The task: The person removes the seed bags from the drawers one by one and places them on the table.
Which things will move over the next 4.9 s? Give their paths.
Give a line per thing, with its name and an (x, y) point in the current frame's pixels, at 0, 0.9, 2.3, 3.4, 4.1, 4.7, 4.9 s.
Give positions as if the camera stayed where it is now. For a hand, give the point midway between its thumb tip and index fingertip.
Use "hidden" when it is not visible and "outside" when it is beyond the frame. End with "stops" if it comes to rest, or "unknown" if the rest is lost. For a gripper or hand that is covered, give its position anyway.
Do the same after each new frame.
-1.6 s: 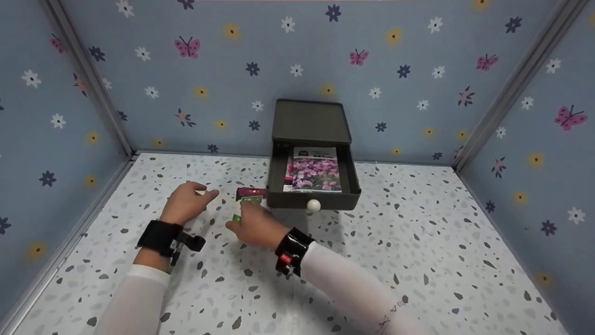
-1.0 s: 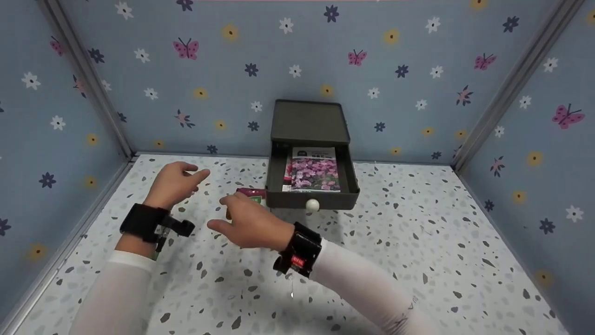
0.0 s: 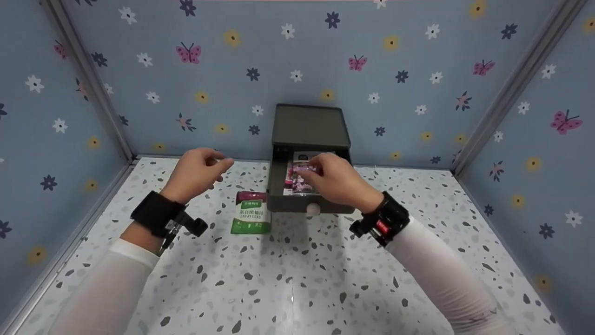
left hand: (224, 156) (284, 152) (290, 173) (284, 164) (281, 165) (279, 169) (277, 170)
right hand: (297, 172) (327, 165) (324, 173) (326, 166) (323, 170) (321, 173) (317, 176)

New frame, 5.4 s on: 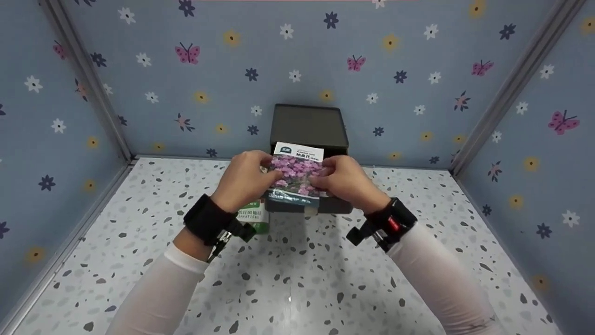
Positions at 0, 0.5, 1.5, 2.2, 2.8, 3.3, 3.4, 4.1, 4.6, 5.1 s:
seed packet with purple-pink flowers: (296, 173) (278, 171) (229, 179) (209, 190) (206, 198) (209, 203) (209, 203) (210, 207) stops
left hand: (272, 165) (251, 159) (202, 167) (183, 178) (183, 188) (185, 195) (186, 196) (187, 202) stops
right hand: (308, 176) (291, 176) (247, 173) (224, 190) (223, 195) (222, 201) (222, 204) (222, 206) stops

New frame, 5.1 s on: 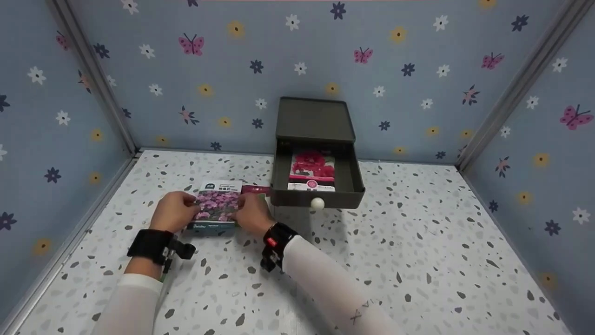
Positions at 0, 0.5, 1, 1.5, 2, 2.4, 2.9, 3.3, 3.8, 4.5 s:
left hand: (192, 199) (193, 200) (194, 202) (194, 203) (195, 202) (195, 193) (195, 175) (199, 163) (223, 155) (264, 148)
right hand: (228, 203) (228, 201) (225, 204) (224, 204) (223, 203) (217, 199) (204, 187) (214, 168) (277, 150) (320, 150)

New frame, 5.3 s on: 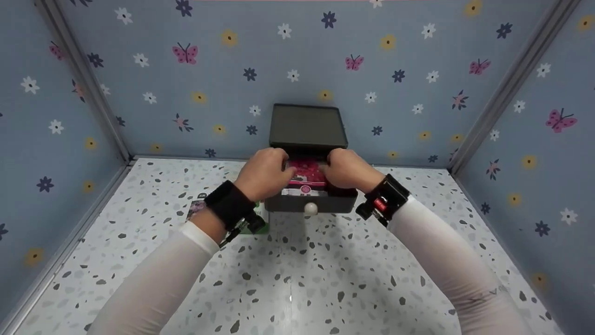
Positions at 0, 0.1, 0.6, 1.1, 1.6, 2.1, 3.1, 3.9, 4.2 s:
seed packet with red flower: (306, 177) (305, 177) (308, 177) (310, 178) (312, 179) (312, 176) (306, 171) (299, 179) (294, 183)
left hand: (283, 164) (284, 164) (284, 168) (287, 171) (288, 173) (287, 172) (276, 161) (276, 166) (270, 167)
right hand: (320, 166) (320, 167) (325, 168) (322, 173) (321, 174) (323, 168) (317, 167) (309, 174) (305, 175)

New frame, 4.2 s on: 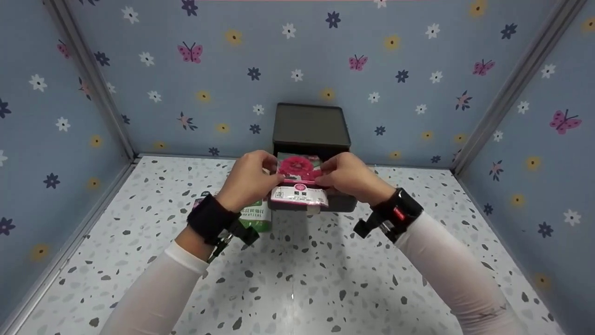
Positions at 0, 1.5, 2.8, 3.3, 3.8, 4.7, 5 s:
seed packet with red flower: (299, 180) (230, 184) (201, 205) (197, 210) (196, 213) (190, 212) (187, 211)
left hand: (274, 166) (204, 172) (177, 197) (173, 202) (170, 205) (164, 205) (161, 204)
right hand: (308, 174) (244, 184) (213, 205) (208, 209) (204, 212) (199, 214) (196, 218)

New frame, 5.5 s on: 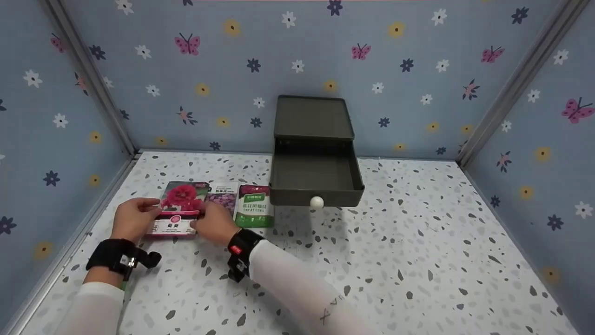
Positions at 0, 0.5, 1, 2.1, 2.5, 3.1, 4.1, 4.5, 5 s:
seed packet with red flower: (179, 208) (170, 208) stops
left hand: (154, 200) (144, 199) (141, 199) (142, 193) (166, 177) (210, 163) (260, 142) (269, 135) (275, 132)
right hand: (187, 209) (180, 212) (177, 216) (188, 215) (207, 221) (254, 232) (305, 222) (313, 214) (314, 206)

